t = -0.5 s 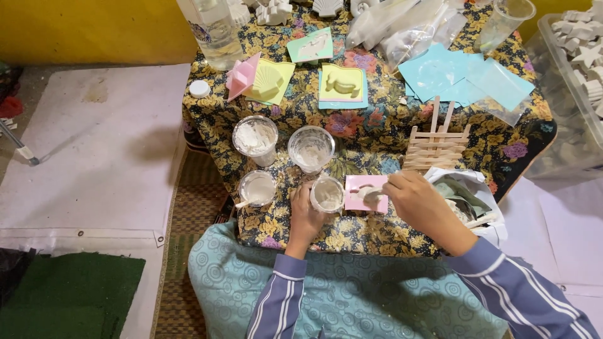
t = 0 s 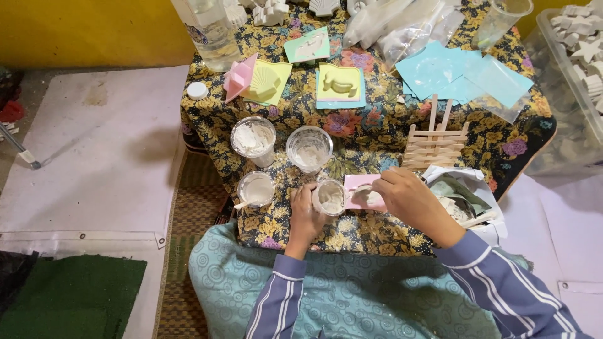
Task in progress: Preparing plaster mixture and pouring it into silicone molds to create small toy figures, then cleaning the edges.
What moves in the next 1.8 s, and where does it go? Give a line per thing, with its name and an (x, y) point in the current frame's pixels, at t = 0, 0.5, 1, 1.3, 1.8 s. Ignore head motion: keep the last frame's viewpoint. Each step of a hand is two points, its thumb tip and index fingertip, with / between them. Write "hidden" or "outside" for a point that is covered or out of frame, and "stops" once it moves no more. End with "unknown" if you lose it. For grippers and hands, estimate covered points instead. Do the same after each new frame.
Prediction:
small clear plastic cup of plaster mixture: (329, 198) (331, 202) (324, 206) (329, 214) (337, 221)
left hand: (333, 210)/(318, 191) (332, 202)/(321, 192) (335, 207)/(317, 194) (348, 207)/(330, 196) (355, 212)/(340, 200)
right hand: (375, 189)/(379, 192) (390, 185)/(392, 188) (398, 185)/(394, 190) (341, 209)/(341, 214) (345, 219)/(346, 219)

